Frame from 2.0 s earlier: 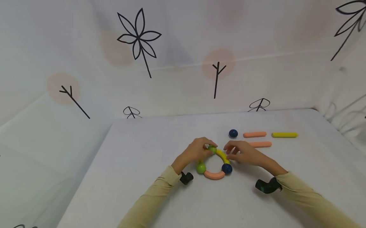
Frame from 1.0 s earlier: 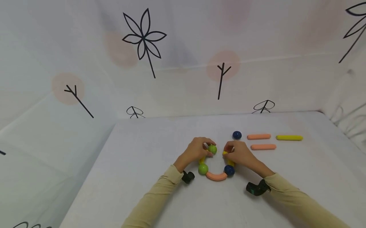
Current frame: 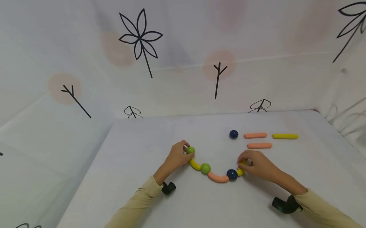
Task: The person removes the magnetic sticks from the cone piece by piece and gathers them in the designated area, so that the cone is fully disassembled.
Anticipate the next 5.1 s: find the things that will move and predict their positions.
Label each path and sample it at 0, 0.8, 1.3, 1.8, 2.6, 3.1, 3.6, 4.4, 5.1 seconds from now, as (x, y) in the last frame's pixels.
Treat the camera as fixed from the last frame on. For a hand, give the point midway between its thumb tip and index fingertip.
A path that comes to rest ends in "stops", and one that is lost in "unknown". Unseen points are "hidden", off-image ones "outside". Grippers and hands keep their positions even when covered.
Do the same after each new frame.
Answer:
curved yellow magnetic stick: (242, 170) (244, 181) (245, 181) (246, 183) (257, 184) (267, 180) (278, 169) (290, 153) (287, 146)
dark blue magnetic ball: (232, 174) (231, 182) stops
left hand: (197, 151) (222, 176) (236, 182) stops
right hand: (243, 166) (249, 180) (251, 182) (253, 182) (263, 188) (277, 182) (288, 172) (299, 156) (297, 148)

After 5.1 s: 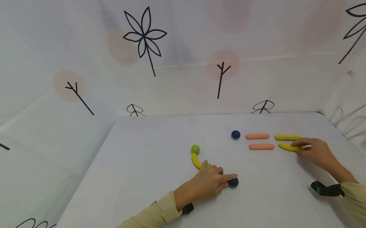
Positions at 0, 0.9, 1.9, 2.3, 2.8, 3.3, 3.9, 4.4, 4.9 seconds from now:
dark blue magnetic ball: (233, 182) (233, 182) (232, 182) (233, 180) (233, 180) (240, 176) (237, 166) (232, 151) (225, 141)
left hand: (239, 182) (218, 176) stops
right hand: (300, 149) (273, 152) (236, 179) (235, 184) (236, 183) (243, 179) (241, 169) (237, 153) (229, 142)

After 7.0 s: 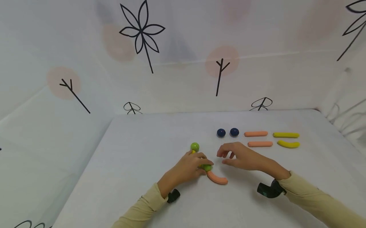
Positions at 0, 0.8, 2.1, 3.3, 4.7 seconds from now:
curved pink magnetic stick: (217, 179) (216, 178) (253, 169) (266, 157) (265, 155)
curved yellow magnetic stick: (194, 154) (194, 154) (194, 154) (194, 154) (199, 163)
left hand: (216, 171) (216, 169) (215, 169) (215, 169) (206, 166)
right hand: (226, 161) (225, 183) (265, 173) (279, 158) (223, 169)

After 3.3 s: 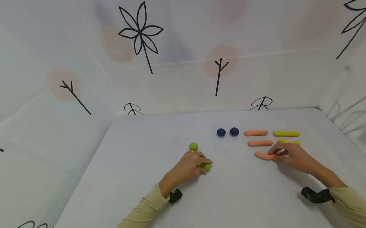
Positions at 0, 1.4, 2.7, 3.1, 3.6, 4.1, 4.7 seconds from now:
green magnetic ball: (206, 166) (209, 166) (234, 145) (238, 144) stops
curved yellow magnetic stick: (196, 160) (197, 162) (197, 161) (198, 161) (203, 165) (212, 171) (260, 162)
green magnetic ball: (193, 147) (195, 150) (195, 151) (194, 150) (192, 157) (201, 164) (210, 152)
left hand: (215, 169) (206, 165) (206, 165) (207, 165) (203, 163) (211, 167) (219, 154)
right hand: (278, 158) (223, 168) (238, 143) (242, 141) (230, 151) (221, 172) (267, 163)

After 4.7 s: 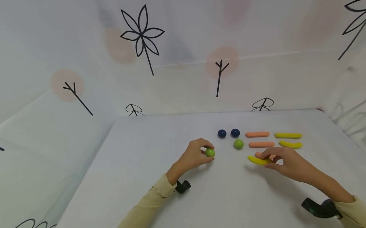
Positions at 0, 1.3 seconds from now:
curved yellow magnetic stick: (259, 161) (297, 158)
green magnetic ball: (210, 153) (226, 144)
left hand: (219, 155) (235, 146)
right hand: (268, 164) (305, 160)

